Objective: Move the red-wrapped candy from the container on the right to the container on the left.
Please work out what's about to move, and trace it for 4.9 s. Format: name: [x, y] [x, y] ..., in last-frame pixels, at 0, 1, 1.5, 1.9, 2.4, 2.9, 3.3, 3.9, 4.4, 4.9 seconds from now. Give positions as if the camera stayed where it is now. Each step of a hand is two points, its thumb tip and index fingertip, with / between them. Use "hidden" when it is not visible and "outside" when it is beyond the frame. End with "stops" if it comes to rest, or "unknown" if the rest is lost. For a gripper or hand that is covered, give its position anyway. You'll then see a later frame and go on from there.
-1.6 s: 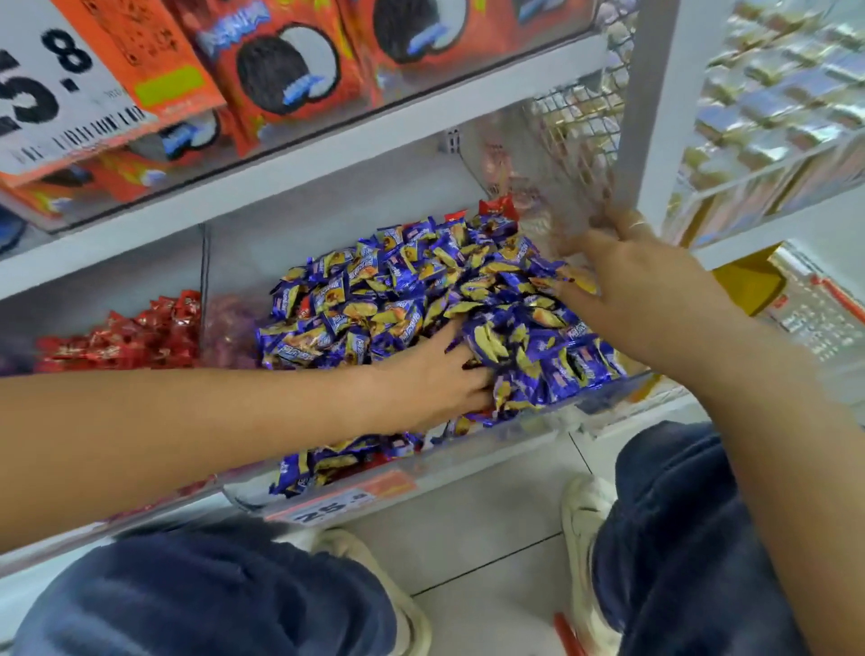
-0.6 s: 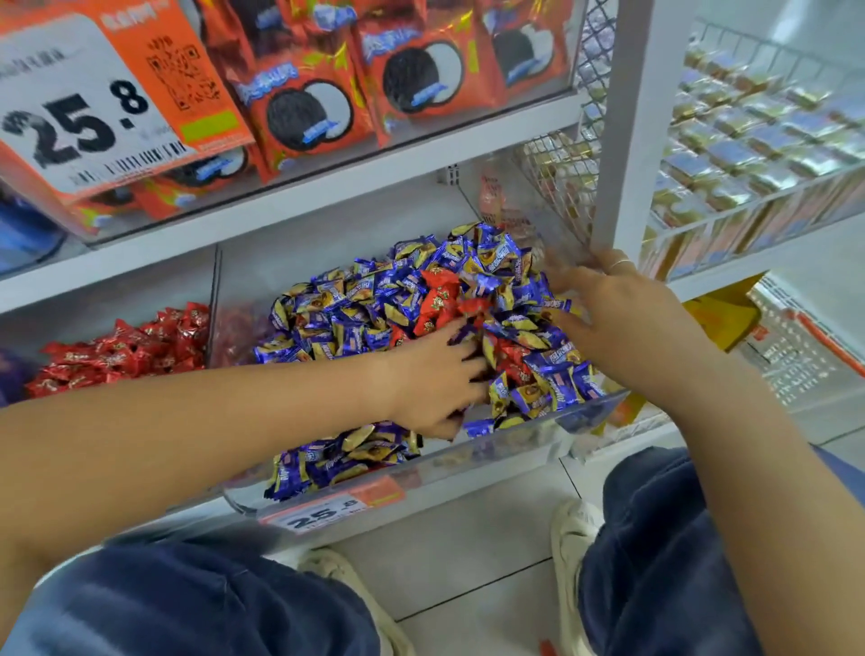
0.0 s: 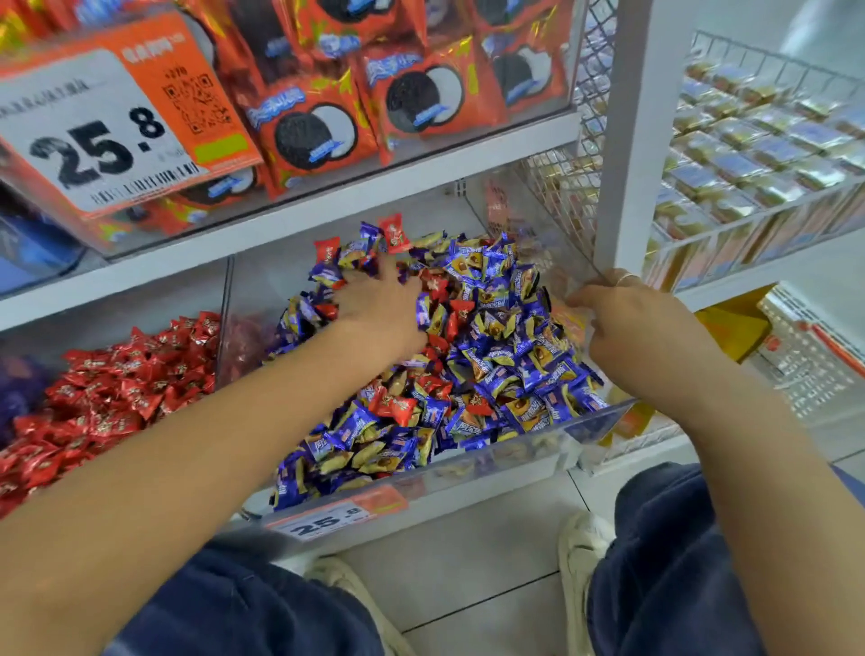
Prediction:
handful of red-wrapped candies: hidden hidden [390, 334] [373, 369] [403, 364] [351, 324] [360, 344] [378, 353] [360, 317] [405, 370]
handful of red-wrapped candies: hidden hidden [408, 322] [446, 345] [435, 357] [434, 364] [445, 330] [463, 316] [463, 365] [492, 335]
pile of blue-wrapped candies: [439, 363] [396, 370] stops
left hand: [421, 333]/[408, 277] [345, 326]/[349, 301] [398, 363]/[387, 324] [354, 365]/[395, 321] [402, 370]/[406, 342] [374, 339]/[356, 318] [354, 336]/[373, 312] [376, 339]/[390, 333] [342, 298]/[367, 293] [415, 369]/[417, 355]
right hand: [609, 321]/[573, 302] [454, 344]/[438, 310] [409, 353]/[391, 329] [423, 363]/[406, 346] [433, 341]/[417, 347] [420, 380]/[419, 345] [430, 332]/[429, 321] [427, 308]/[478, 335] [433, 374]/[455, 360] [473, 339]/[462, 346]

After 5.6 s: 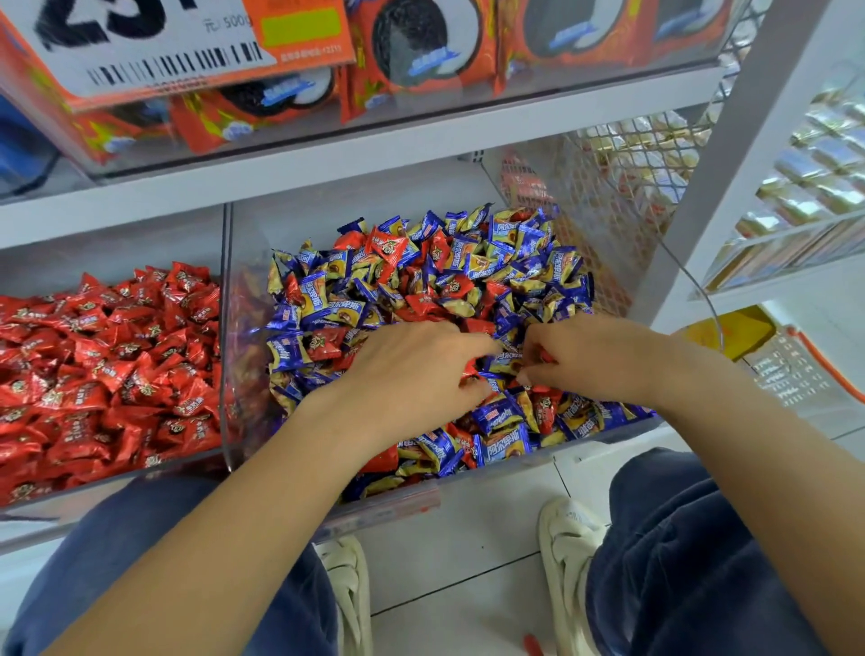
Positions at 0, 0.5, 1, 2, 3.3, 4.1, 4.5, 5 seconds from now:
handful of red-wrapped candies: [469, 368] [338, 301] [155, 294] hidden hidden hidden hidden hidden
handful of red-wrapped candies: [543, 357] [556, 318] [435, 301] hidden hidden hidden hidden hidden
handful of red-wrapped candies: hidden hidden hidden hidden [386, 417] [394, 391] [445, 419] [441, 414]
left hand: [499, 374]/[513, 333] [369, 324]/[348, 307] [223, 288]/[210, 252] [342, 326]/[345, 306] [402, 431]/[429, 376] [433, 400]/[407, 392] [461, 439]/[475, 399] [454, 435]/[469, 406]
right hand: [509, 369]/[532, 362] [525, 340]/[558, 342] [387, 308]/[388, 310] [505, 296]/[494, 291] [506, 383]/[478, 390] [490, 437]/[471, 411] [473, 435]/[472, 422] [471, 419]/[481, 406]

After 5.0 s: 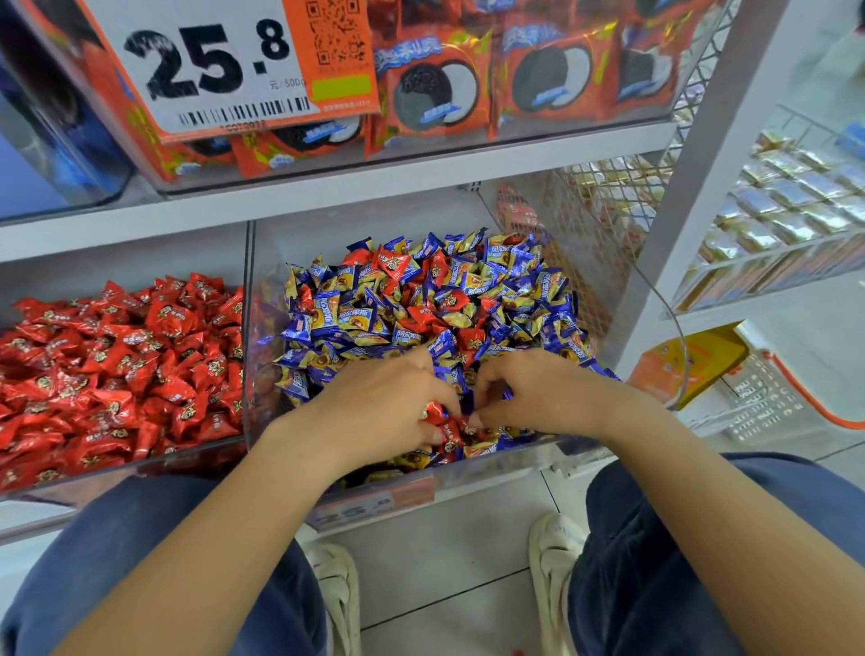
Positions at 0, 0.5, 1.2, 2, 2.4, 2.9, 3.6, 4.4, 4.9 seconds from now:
handful of red-wrapped candies: [437, 414] [407, 339] [420, 297] [430, 318] [417, 319] [331, 287] [58, 359] hidden hidden
handful of red-wrapped candies: [487, 403] [495, 332] [474, 344] [467, 335] [453, 341] [457, 297] [140, 321] hidden hidden
left hand: [448, 432]/[462, 408] [436, 347]/[419, 342] [430, 295]/[396, 308] [423, 320]/[434, 307] [420, 322]/[426, 306] [372, 287]/[367, 276] [74, 335]/[80, 337] [194, 286]/[205, 271] [435, 252]/[387, 245]
right hand: [464, 419]/[474, 408] [477, 345]/[508, 349] [457, 372]/[470, 330] [473, 319]/[462, 315] [449, 341]/[433, 310] [451, 301]/[465, 320] [122, 340]/[154, 326] [450, 310]/[441, 305] [457, 341]/[489, 330]

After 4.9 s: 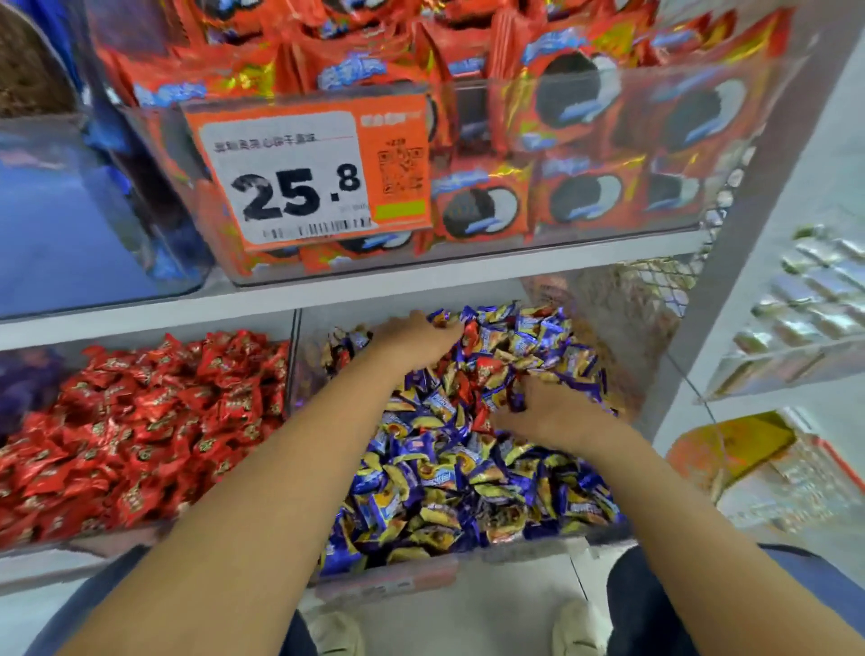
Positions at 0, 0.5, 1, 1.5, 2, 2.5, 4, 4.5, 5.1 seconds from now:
handful of red-wrapped candies: hidden hidden [429, 388] [434, 397] [469, 382] [492, 413] [475, 419] [461, 370] [441, 421]
handful of red-wrapped candies: hidden hidden hidden [550, 408] [569, 381] [551, 454] [509, 450] [572, 391] [535, 442]
left hand: [467, 323]/[421, 311] [503, 371]/[477, 349] [447, 407]/[451, 392] [447, 407]/[422, 421] [478, 366]/[452, 387] [501, 427]/[499, 381] [489, 432]/[485, 403] [468, 357]/[460, 366] [476, 439]/[462, 417]
right hand: [485, 413]/[517, 401] [506, 414]/[492, 351] [577, 404]/[550, 371] [539, 414]/[540, 390] [572, 372]/[564, 374] [541, 439]/[556, 408] [491, 457]/[476, 426] [540, 376]/[551, 400] [508, 452]/[517, 433]

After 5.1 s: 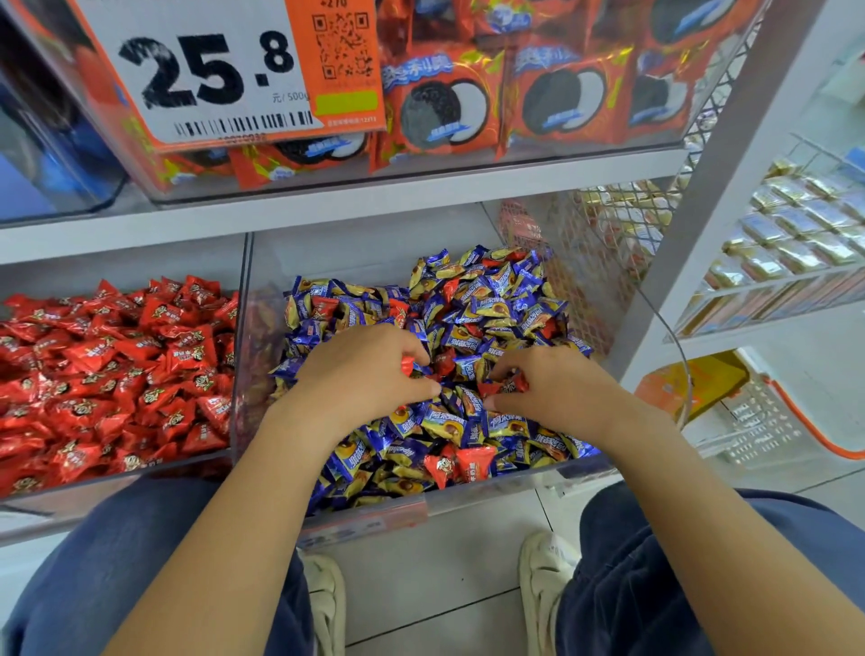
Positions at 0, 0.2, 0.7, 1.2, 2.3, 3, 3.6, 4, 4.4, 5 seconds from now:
handful of red-wrapped candies: [409, 365] [416, 369] [430, 437] [449, 452] [24, 361] hidden hidden hidden hidden hidden
handful of red-wrapped candies: [506, 384] [507, 381] [518, 419] [502, 402] [99, 334] hidden hidden hidden hidden hidden
pile of blue-wrapped candies: [432, 381] [432, 381] [432, 381] [432, 381] [432, 381] [432, 381] [432, 381] [432, 381] [446, 381] [452, 390]
left hand: [445, 382]/[431, 361] [445, 380]/[416, 371] [457, 470]/[469, 438] [459, 463]/[461, 422] [45, 342]/[45, 336] [200, 353]/[177, 294] [142, 268]/[144, 282] [410, 301]/[405, 282] [478, 264]/[442, 280] [453, 327]/[448, 320]
right hand: [479, 395]/[488, 377] [472, 392]/[490, 390] [472, 455]/[469, 434] [470, 420]/[479, 419] [59, 347]/[91, 311] [198, 362]/[203, 279] [480, 320]/[469, 309] [477, 327]/[475, 316] [481, 299]/[521, 308] [490, 313]/[477, 279]

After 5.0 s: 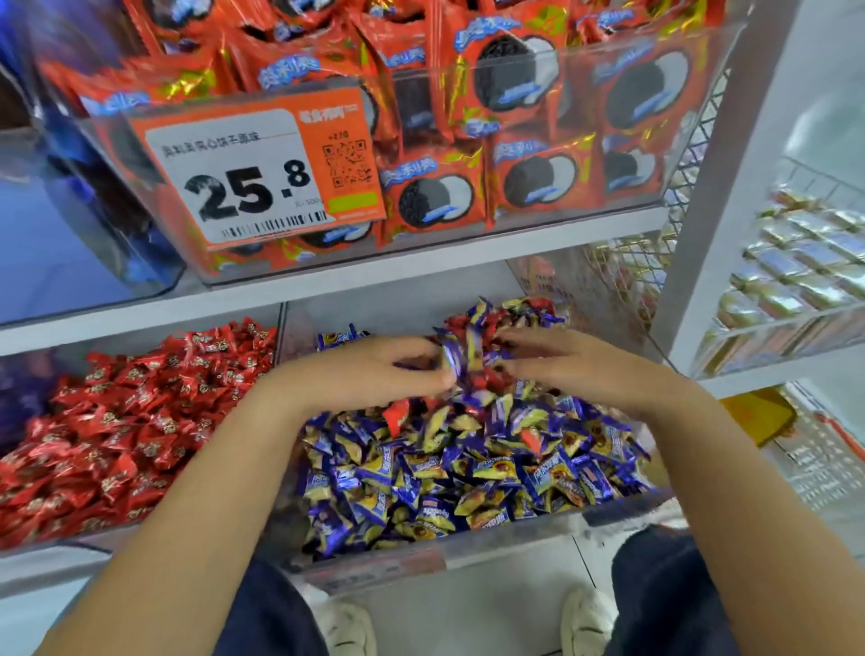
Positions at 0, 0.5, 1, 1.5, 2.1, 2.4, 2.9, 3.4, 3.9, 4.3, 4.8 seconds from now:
handful of red-wrapped candies: hidden [406, 419] [429, 354] [453, 408] [459, 391] [441, 360] [467, 389] [470, 390] [448, 348] [442, 356] [163, 395]
handful of red-wrapped candies: hidden [560, 382] [565, 392] [537, 355] [554, 365] [551, 334] [535, 325] [517, 347] [496, 376] [488, 369] [385, 397]
left hand: [461, 375]/[461, 368] [429, 442]/[422, 410] [404, 352]/[445, 343] [456, 410]/[451, 390] [464, 399]/[468, 370] [447, 363]/[434, 369] [461, 389]/[489, 384] [474, 399]/[483, 376] [443, 346]/[435, 352] [433, 349]/[419, 368] [186, 399]/[192, 395]
right hand: [498, 361]/[487, 328] [529, 393]/[534, 392] [541, 418]/[550, 400] [548, 361]/[527, 336] [562, 373]/[558, 370] [538, 336]/[554, 347] [511, 338]/[518, 335] [507, 339]/[508, 342] [489, 395]/[503, 383] [483, 367]/[477, 338] [355, 406]/[363, 393]

